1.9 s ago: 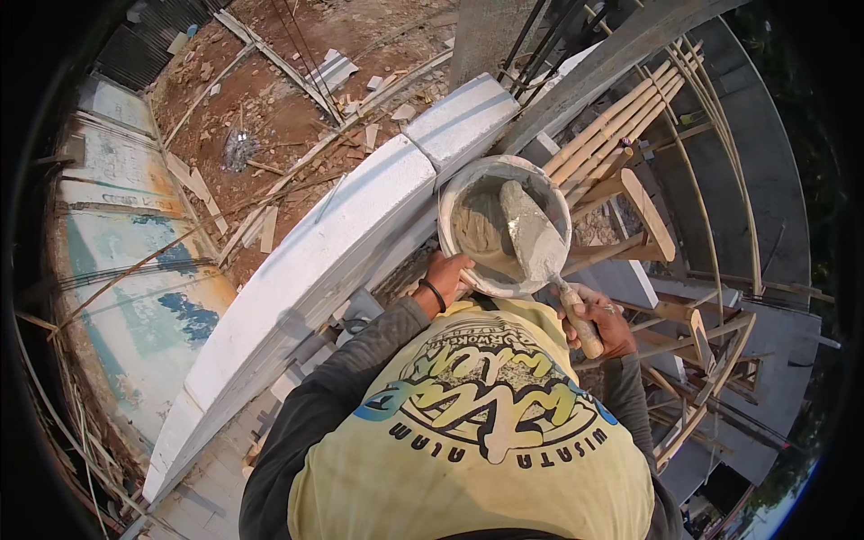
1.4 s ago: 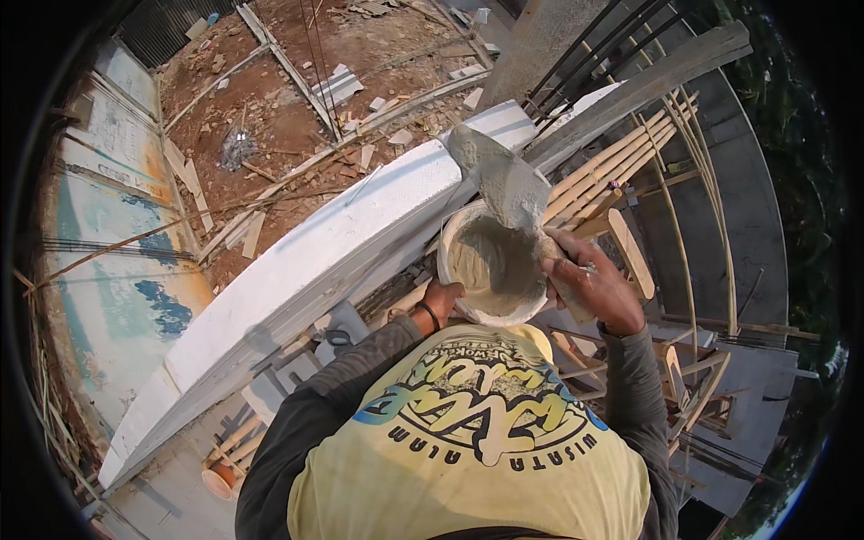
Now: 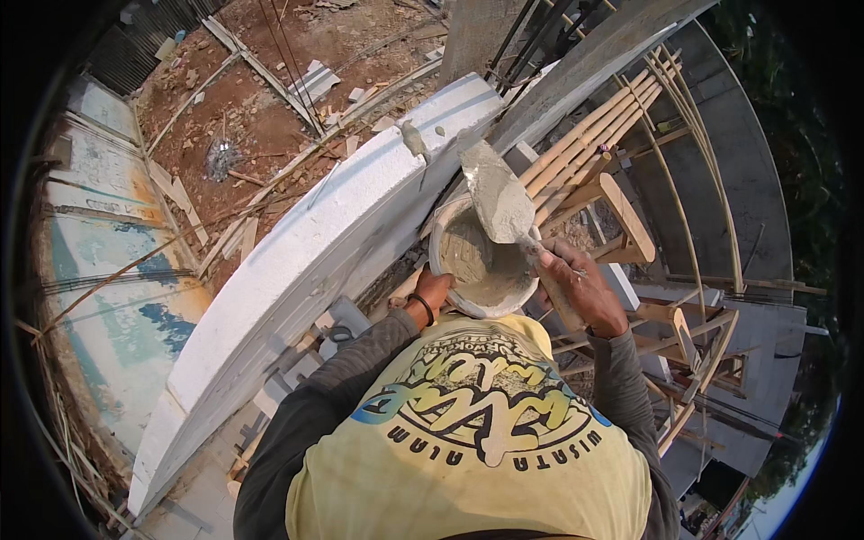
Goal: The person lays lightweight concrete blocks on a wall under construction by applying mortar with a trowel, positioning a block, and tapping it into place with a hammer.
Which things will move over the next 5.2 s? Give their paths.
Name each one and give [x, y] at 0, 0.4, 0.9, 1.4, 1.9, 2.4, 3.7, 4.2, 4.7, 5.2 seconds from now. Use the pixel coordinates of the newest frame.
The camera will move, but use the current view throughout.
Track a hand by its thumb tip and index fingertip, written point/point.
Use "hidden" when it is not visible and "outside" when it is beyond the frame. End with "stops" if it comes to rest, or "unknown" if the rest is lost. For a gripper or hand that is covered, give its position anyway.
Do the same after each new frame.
white mortar bucket: [486, 256] [482, 252] [478, 247] [471, 247] [470, 247] [470, 241] [466, 250] [463, 248] [462, 262] [460, 262]
steel trowel with wooden handle: [510, 216] [483, 171] [474, 179] [470, 218] [469, 222] [473, 175] [485, 228] [537, 260] [491, 276] [479, 263]
left hand: [453, 279]/[452, 272] [450, 283]/[451, 268] [446, 275]/[445, 266] [443, 273]/[442, 260] [444, 267]/[447, 267] [441, 270]/[440, 262] [442, 272]/[443, 263] [433, 274]/[434, 270] [430, 285]/[431, 269] [426, 281]/[426, 264]
right hand: [548, 250]/[536, 258] [522, 199]/[526, 215] [514, 201]/[519, 211] [516, 226]/[519, 228] [509, 251]/[516, 255] [511, 199]/[524, 210] [522, 248]/[524, 247] [559, 291]/[558, 292] [512, 295]/[519, 283] [503, 287]/[504, 276]

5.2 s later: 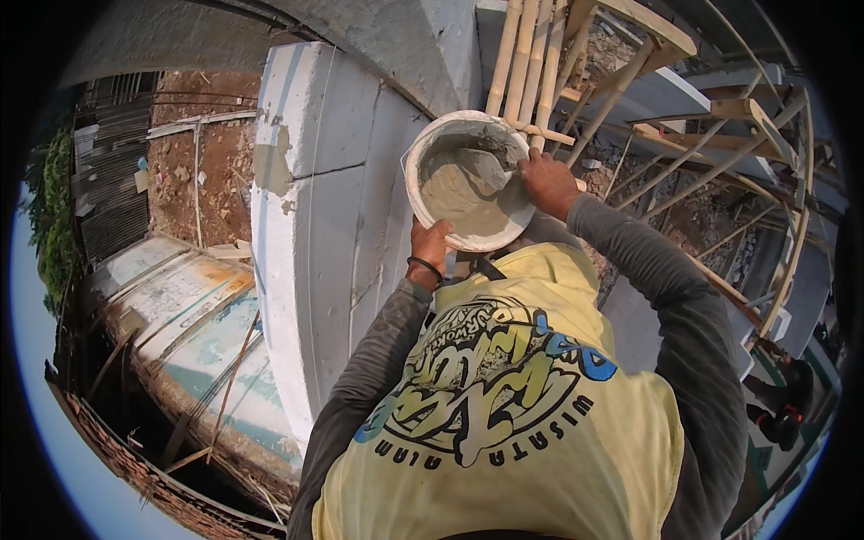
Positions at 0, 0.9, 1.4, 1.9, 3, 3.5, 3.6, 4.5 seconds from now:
white mortar bucket: [471, 181] [461, 182] [472, 187] [468, 181] [439, 233] [452, 204] [454, 207] [485, 172]
steel trowel with wooden handle: [491, 170] [471, 180] [386, 156] [416, 146] [429, 170] [399, 202] [441, 202] [480, 193]
left hand: [447, 223]/[440, 204] [445, 229]/[446, 220] [460, 228]/[463, 219] [456, 219]/[462, 215] [438, 272]/[436, 271] [457, 264]/[451, 250] [453, 255]/[451, 245] [445, 216]/[438, 188]
right hand: [532, 181]/[527, 167] [518, 207]/[503, 186] [425, 169]/[437, 152] [489, 149]/[478, 134] [457, 218]/[449, 197] [429, 243]/[433, 219] [487, 236]/[481, 207] [515, 210]/[513, 204]

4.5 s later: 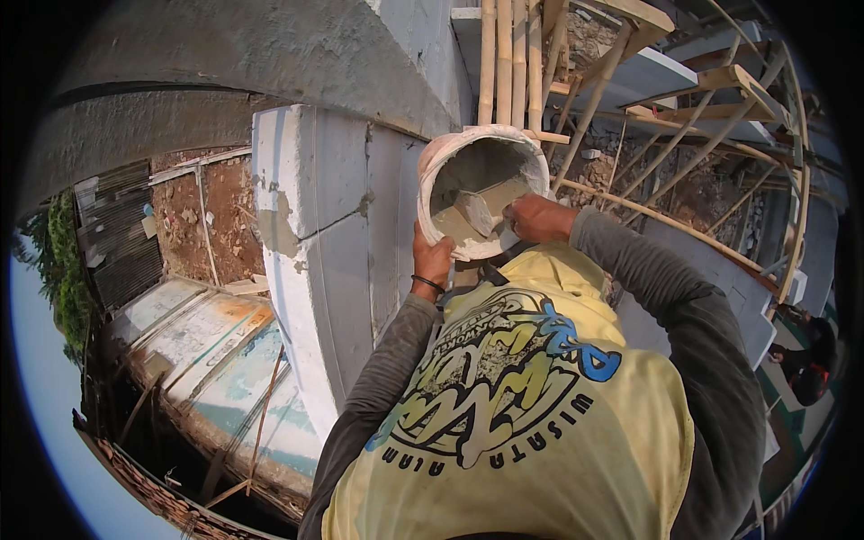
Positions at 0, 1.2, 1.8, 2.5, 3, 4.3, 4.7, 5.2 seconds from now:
white mortar bucket: [482, 192] [451, 236] [453, 236] [455, 247] stops
steel trowel with wooden handle: [479, 215] [367, 235] [395, 212] [402, 203] [388, 226] [397, 213] [390, 228] [388, 212]
left hand: [449, 241]/[439, 214] [441, 280]/[448, 275] [443, 283]/[451, 281] [445, 291]/[453, 282] [443, 295]/[451, 290] [454, 295]/[461, 289] [453, 297]/[460, 288] [446, 295]/[458, 288]
right hand: [515, 226]/[513, 219] [384, 291]/[382, 245] [422, 254]/[415, 224] [415, 231]/[415, 210] [402, 255]/[399, 243] [415, 241]/[407, 225] [412, 256]/[400, 240] [408, 237]/[398, 221]

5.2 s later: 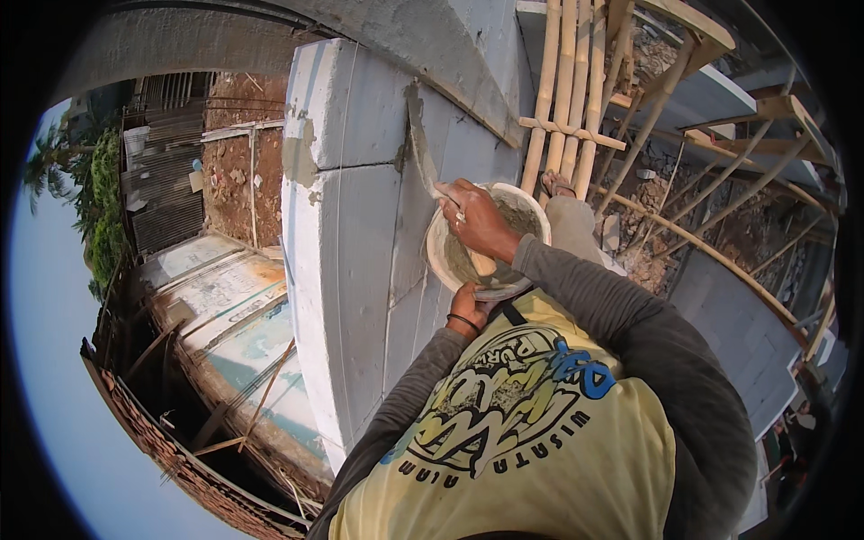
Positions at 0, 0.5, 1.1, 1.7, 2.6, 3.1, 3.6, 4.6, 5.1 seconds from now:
white mortar bucket: [491, 239] [495, 238] [526, 197] [506, 192] [495, 232] [498, 239] [508, 211] [496, 213] [495, 229]
steel trowel with wooden handle: [428, 173] [450, 223] [550, 203] [539, 234] [447, 218] [424, 244] [412, 224] [415, 229] [409, 200]
left hand: [476, 280]/[490, 277] [487, 281]/[499, 275] [504, 238]/[489, 214] [485, 244]/[482, 226] [489, 273]/[499, 262] [483, 281]/[488, 279] [496, 252]/[503, 250] [494, 245]/[501, 239] [489, 259]/[492, 251]
right hand: [445, 202]/[437, 185] [477, 246]/[465, 225] [581, 225]/[583, 220] [580, 252]/[559, 244] [475, 246]/[466, 228] [456, 270]/[446, 245] [421, 259]/[419, 253] [455, 282]/[442, 244] [452, 240]/[433, 214]

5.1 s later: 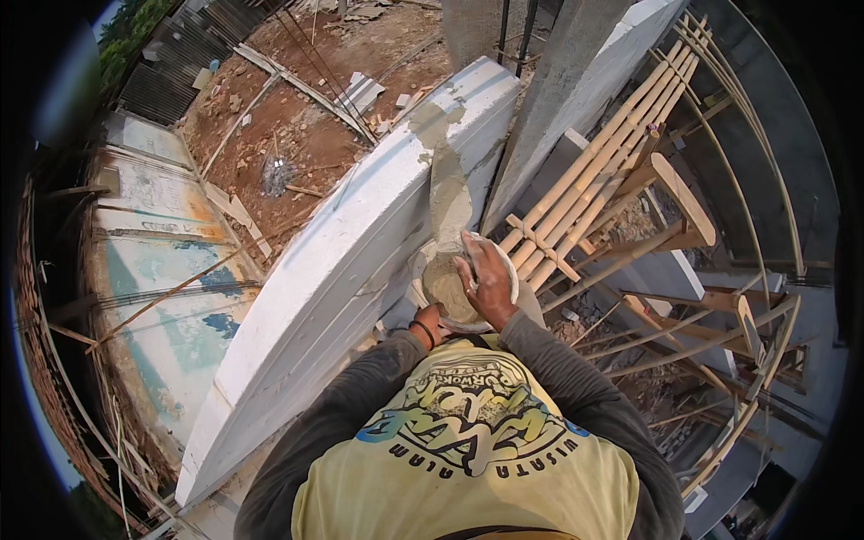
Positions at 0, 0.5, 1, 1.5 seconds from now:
white mortar bucket: [462, 282] [478, 268] [485, 261] [505, 262]
steel trowel with wooden handle: [452, 213] [490, 206] [499, 179] [471, 181]
left hand: [444, 303]/[447, 298] [458, 293]/[459, 297] [467, 286]/[467, 286] [482, 286]/[483, 284]
right hand: [461, 263]/[466, 234] [529, 257]/[521, 224] [549, 216]/[544, 189] [522, 216]/[517, 194]

